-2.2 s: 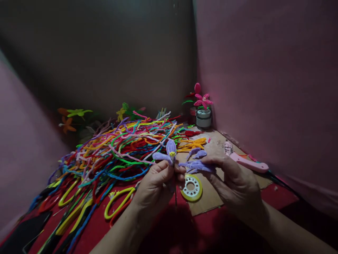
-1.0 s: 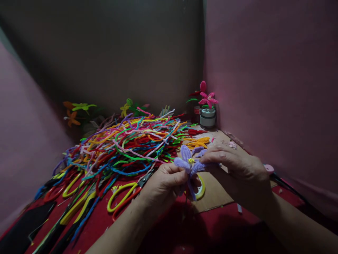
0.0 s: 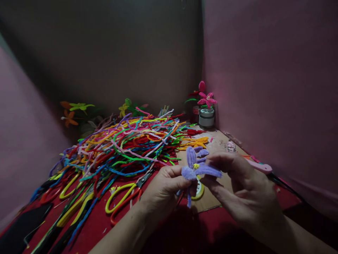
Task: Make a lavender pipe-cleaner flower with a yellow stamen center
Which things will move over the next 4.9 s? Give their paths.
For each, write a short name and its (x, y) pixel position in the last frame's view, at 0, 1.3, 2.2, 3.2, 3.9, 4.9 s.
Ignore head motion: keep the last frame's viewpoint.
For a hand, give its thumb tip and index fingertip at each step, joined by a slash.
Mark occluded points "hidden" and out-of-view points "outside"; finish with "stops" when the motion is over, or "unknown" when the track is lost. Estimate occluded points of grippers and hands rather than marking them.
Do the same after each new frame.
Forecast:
lavender pipe-cleaner flower with yellow center: (194, 168) (204, 178) (196, 162) (192, 160) (205, 183) (201, 165)
lavender pipe-cleaner petal: (209, 171) (218, 188) (201, 168) (204, 167) (224, 197) (215, 173)
left hand: (195, 181)/(197, 184) (200, 188)/(195, 182) (189, 180)/(194, 184) (187, 173)/(183, 177) (198, 192)/(198, 197) (193, 177)/(189, 179)
right hand: (206, 178)/(208, 162) (200, 189)/(191, 181) (193, 174)/(191, 165) (221, 146)/(217, 146) (198, 171)/(196, 172) (196, 178)/(198, 184)

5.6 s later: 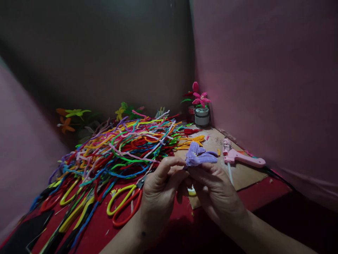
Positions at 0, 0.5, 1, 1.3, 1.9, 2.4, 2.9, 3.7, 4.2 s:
lavender pipe-cleaner flower with yellow center: (194, 157) (193, 158) (191, 162) (193, 158) (193, 156) (190, 157) (189, 160) (184, 158) (188, 160)
lavender pipe-cleaner petal: (206, 159) (205, 161) (204, 167) (205, 162) (204, 161) (199, 162) (199, 167) (194, 163) (198, 172)
left hand: (187, 173)/(185, 165) (182, 171)/(186, 173) (185, 170)/(184, 175) (182, 174)/(186, 175) (185, 177)/(190, 172) (182, 179)/(186, 165) (183, 176)/(184, 166) (184, 173)/(184, 171) (188, 172)/(189, 175)
right hand: (190, 168)/(190, 176) (186, 170)/(187, 178) (187, 172)/(189, 179) (188, 168)/(190, 177) (190, 166)/(193, 171) (188, 169)/(187, 173) (188, 170)/(187, 169) (185, 172)/(178, 168) (194, 174)/(196, 171)

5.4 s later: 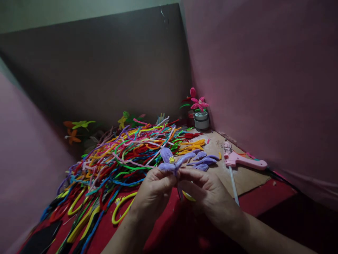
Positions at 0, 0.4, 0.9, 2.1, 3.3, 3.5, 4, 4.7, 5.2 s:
lavender pipe-cleaner flower with yellow center: (172, 162) (173, 160) (171, 162) (186, 171) (162, 153) (163, 152) (165, 153) stops
lavender pipe-cleaner petal: (208, 161) (208, 161) (208, 161) (208, 161) (208, 161) (208, 161) (208, 161) (197, 156) (197, 155)
left hand: (180, 173)/(184, 164) (179, 175)/(184, 171) (180, 174)/(182, 169) (191, 186)/(195, 182) (168, 162)/(169, 163) (168, 163)/(169, 164) (169, 164)/(171, 165) (170, 163)/(173, 162) (172, 164)/(173, 163)
right hand: (179, 182)/(169, 172) (183, 182)/(179, 197) (182, 182)/(176, 186) (187, 179)/(193, 179) (205, 152)/(202, 154) (205, 144)/(200, 144) (213, 147)/(212, 148) (212, 153)/(206, 154) (215, 152)/(210, 154)

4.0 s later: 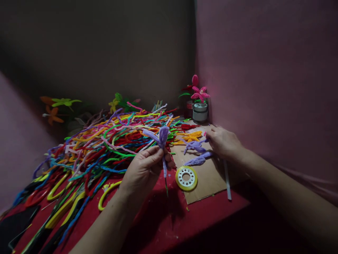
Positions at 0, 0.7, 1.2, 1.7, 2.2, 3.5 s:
lavender pipe-cleaner flower with yellow center: (161, 140) (163, 141) (164, 140) (164, 141) (165, 142) (179, 155)
lavender pipe-cleaner petal: (204, 155) (195, 145) (195, 145) (195, 145) (196, 145) (194, 152)
left hand: (165, 152)/(166, 153) (166, 151)/(169, 151) (168, 152)/(168, 151) (168, 153)/(168, 154) (169, 153)/(169, 156) (183, 164)/(186, 166)
right hand: (210, 139)/(208, 140) (208, 145)/(202, 145) (211, 145)/(205, 146) (210, 148)/(199, 146) (208, 145)/(203, 145) (195, 156)/(193, 153)

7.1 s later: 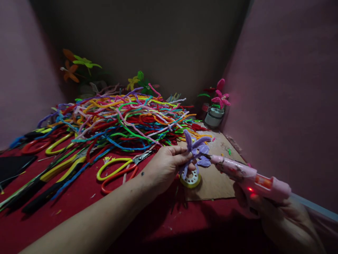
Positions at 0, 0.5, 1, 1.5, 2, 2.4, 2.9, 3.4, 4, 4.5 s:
lavender pipe-cleaner flower with yellow center: (192, 148) (192, 148) (189, 141) (188, 141) (190, 142) (190, 141) (195, 146) (198, 147) (205, 153) (205, 154)
lavender pipe-cleaner petal: (203, 150) (203, 150) (203, 150) (203, 150) (203, 150) (203, 150) (214, 150) (225, 163) (224, 159) (222, 159)
pink hot glue gun: (249, 178) (250, 179) (246, 167) (237, 160) (239, 162) (236, 164) (263, 172) stops
left hand: (195, 154)/(197, 159) (196, 154)/(198, 156) (190, 151)/(193, 149) (190, 151)/(192, 149) (191, 153)/(194, 150) (191, 152)/(194, 150) (198, 156)/(200, 159) (199, 160)/(202, 161) (204, 169)/(206, 175) (200, 167)/(205, 174)
right hand: (246, 193)/(239, 176) (247, 192)/(234, 169) (248, 177)/(243, 161) (242, 170)/(240, 157) (247, 172)/(246, 159) (243, 169)/(242, 157) (211, 158)/(211, 148) (221, 160)/(223, 158) (218, 158)/(221, 158) (215, 156)/(219, 156)

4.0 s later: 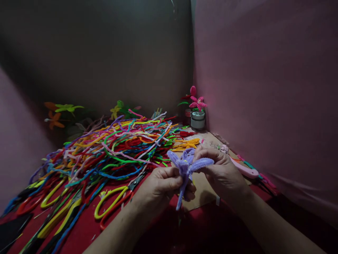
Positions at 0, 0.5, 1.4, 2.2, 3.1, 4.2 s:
lavender pipe-cleaner flower with yellow center: (183, 164) (184, 164) (187, 170) (194, 188) (186, 168) (196, 169)
lavender pipe-cleaner petal: (201, 164) (200, 164) (202, 174) (212, 196) (200, 171) (213, 175)
left hand: (185, 179)/(189, 184) (183, 178)/(189, 183) (185, 183)/(189, 193) (192, 198)/(188, 211) (185, 184)/(185, 191) (194, 189)/(196, 202)
right hand: (194, 165)/(196, 165) (193, 164)/(195, 164) (193, 176)/(199, 177) (192, 195)/(193, 189) (185, 181)/(185, 190) (192, 183)/(188, 178)

